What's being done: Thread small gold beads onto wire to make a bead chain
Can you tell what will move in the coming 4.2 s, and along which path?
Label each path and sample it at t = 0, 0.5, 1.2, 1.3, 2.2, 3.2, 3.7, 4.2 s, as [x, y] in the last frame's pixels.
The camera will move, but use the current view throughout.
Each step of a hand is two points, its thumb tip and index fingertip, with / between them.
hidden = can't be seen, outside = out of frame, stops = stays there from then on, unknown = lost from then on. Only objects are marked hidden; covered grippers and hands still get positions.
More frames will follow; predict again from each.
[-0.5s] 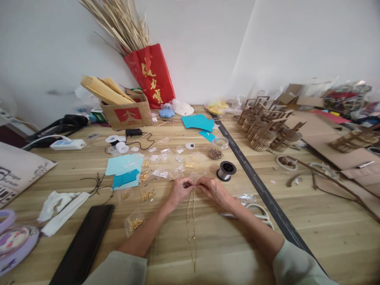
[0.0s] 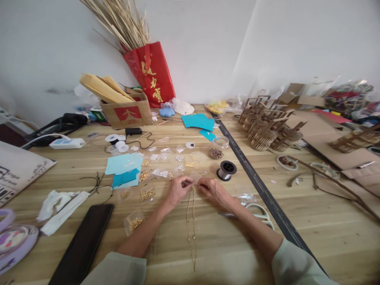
left hand: [193, 185]/[194, 185] [193, 205]/[191, 203] [191, 217]/[193, 221] [192, 215]/[193, 220] [191, 190]/[192, 191] [190, 186]/[190, 190] stops

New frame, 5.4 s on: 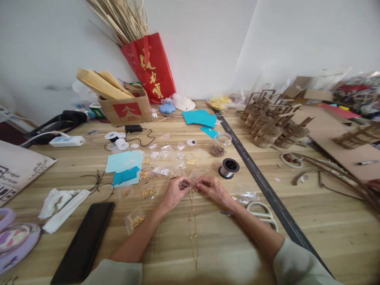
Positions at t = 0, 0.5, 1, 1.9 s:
left hand: [193, 188]/[192, 186] [189, 184]/[190, 185] [196, 223]/[198, 220] [196, 236]/[204, 232]

